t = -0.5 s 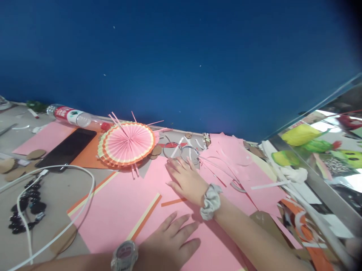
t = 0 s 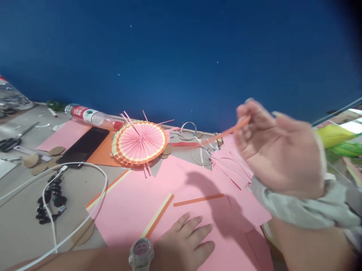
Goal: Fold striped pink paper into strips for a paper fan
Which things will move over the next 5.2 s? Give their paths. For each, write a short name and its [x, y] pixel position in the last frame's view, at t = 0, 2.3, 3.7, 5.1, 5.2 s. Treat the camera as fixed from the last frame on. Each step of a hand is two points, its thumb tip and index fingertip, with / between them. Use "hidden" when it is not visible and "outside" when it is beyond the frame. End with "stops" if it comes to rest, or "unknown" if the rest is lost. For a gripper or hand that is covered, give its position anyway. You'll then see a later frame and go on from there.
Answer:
orange paper strip with white backing: [227, 132] [152, 195] stops
notched pink paper sheet: [235, 169] [235, 169] [241, 165] outside outside
left hand: [209, 258]/[212, 242] [212, 258]/[218, 247] [205, 246]/[212, 241] stops
right hand: [265, 119]/[236, 106] [236, 203]/[221, 180] [250, 178]/[245, 167] unknown

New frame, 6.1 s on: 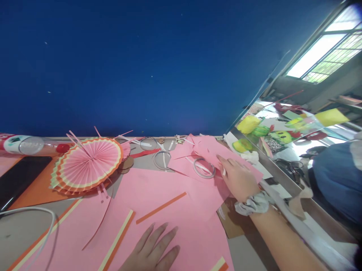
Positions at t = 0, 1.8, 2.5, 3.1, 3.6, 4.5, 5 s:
orange paper strip with white backing: [100, 227] [100, 227] [100, 227] [100, 227] [100, 227] [150, 222] [179, 220]
notched pink paper sheet: [226, 157] [230, 166] stops
thin tape roll: [204, 167] [184, 221] [183, 222] [188, 212] [187, 212] [188, 215] [188, 215]
pink sheet with striped edges: [78, 239] [78, 239] [69, 240] [95, 258] outside [110, 263] [110, 263]
pink fan with orange and yellow rim: [88, 163] [88, 163] [88, 163] [88, 163] [88, 163] [88, 163] [83, 154]
left hand: [169, 254]/[176, 247] [157, 268]/[159, 264] outside/[90, 247] unknown
right hand: [221, 167]/[217, 158] [188, 243]/[178, 238] [189, 242]/[179, 241] [194, 232]/[184, 225] [187, 233]/[181, 228] unknown

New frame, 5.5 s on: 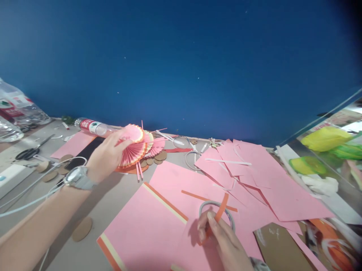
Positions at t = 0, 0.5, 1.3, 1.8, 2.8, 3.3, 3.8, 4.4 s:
orange paper strip with white backing: [218, 215] [187, 184] [194, 186] [200, 187] [199, 194] [202, 198] stops
pink fan with orange and yellow rim: [126, 137] [122, 134] [107, 120] [125, 143] [102, 134] [106, 145] [98, 128] [93, 149]
second pink fan with orange rim: [133, 151] [126, 140] [117, 133] [118, 139] [119, 149] [116, 149] [113, 125] [105, 152]
pink fan with yellow rim: [144, 145] [144, 145] [144, 145] [144, 145] [144, 145] [144, 145] [120, 128] [126, 143]
left hand: [124, 149]/[132, 140] [118, 142]/[123, 127] [109, 125]/[105, 106] [126, 159]/[133, 149] [107, 152]/[118, 142] [127, 154]/[134, 145] [97, 137]/[105, 125] [132, 162]/[138, 154]
right hand: [211, 211]/[203, 233] [181, 190]/[171, 192] [171, 173]/[171, 175] [225, 196]/[227, 204] [224, 208]/[224, 215] stops

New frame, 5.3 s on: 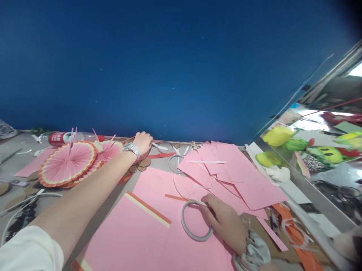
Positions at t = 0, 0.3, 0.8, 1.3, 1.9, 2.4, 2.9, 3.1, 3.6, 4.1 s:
notched pink paper sheet: [251, 178] [251, 178] [251, 178] [251, 178] [251, 178] [251, 178] [251, 178] [246, 175] [246, 170] [240, 140]
white backing strips: [153, 133] [154, 129] [155, 140] [205, 150] [199, 150] [201, 142] [195, 149] stops

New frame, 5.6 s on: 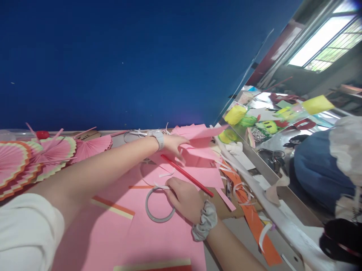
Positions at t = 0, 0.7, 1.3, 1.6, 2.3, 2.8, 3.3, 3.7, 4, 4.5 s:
orange paper strip with white backing: [150, 184] [146, 188] [151, 190] [148, 189] [146, 196] [144, 202] [140, 198] [139, 197] [140, 198] [197, 175]
notched pink paper sheet: [201, 133] [204, 148] [204, 148] [204, 148] [204, 148] [201, 134] [202, 129] [200, 129] [205, 132] [203, 130]
bunch of pink paper offcuts: [192, 157] [185, 157] [188, 159] [194, 159] [184, 152] [189, 149] [187, 140] stops
long red paper strip: [188, 176] [188, 176] [189, 181] [203, 145] [192, 175] [201, 145] [196, 117] [194, 114] [200, 120] [197, 118]
right hand: [168, 190]/[168, 191] [165, 196]/[163, 196] [165, 198]/[163, 198] [165, 197]/[163, 198] [162, 206]/[153, 201] [162, 206]/[162, 206] [162, 204]/[162, 204] [162, 203]/[161, 204] [162, 203]/[162, 204] [218, 166]/[216, 170]

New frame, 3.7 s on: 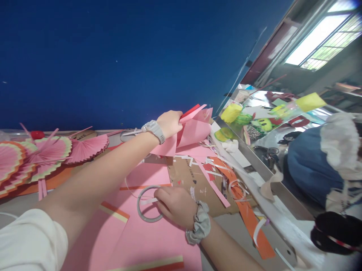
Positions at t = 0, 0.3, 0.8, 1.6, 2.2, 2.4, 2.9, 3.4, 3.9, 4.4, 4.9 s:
orange paper strip with white backing: [135, 194] [136, 195] [193, 172] [232, 140] [246, 131] [210, 165] [125, 246] [142, 173] [141, 178] [172, 172] [181, 183]
notched pink paper sheet: [196, 126] [201, 130] [199, 127] [200, 138] [201, 145] stops
bunch of pink paper offcuts: [182, 138] [186, 141] [184, 140] [182, 145] [181, 148] [173, 156] stops
long red paper strip: [189, 112] [195, 117] [192, 116] [191, 143] [190, 160] [188, 164] stops
pale yellow paper strip: hidden hidden hidden [203, 143] [192, 154] [178, 154] [91, 197] [111, 176] [98, 190] [141, 169] [144, 179]
right hand: [158, 200]/[157, 201] [158, 200]/[157, 201] [213, 163]/[212, 167] [221, 146]/[224, 151] [227, 157]/[234, 165] [204, 170]/[198, 172] [140, 205]/[134, 209] [124, 183]/[131, 189] [122, 191]/[126, 198] [151, 181]/[153, 184] [156, 196]/[157, 203]

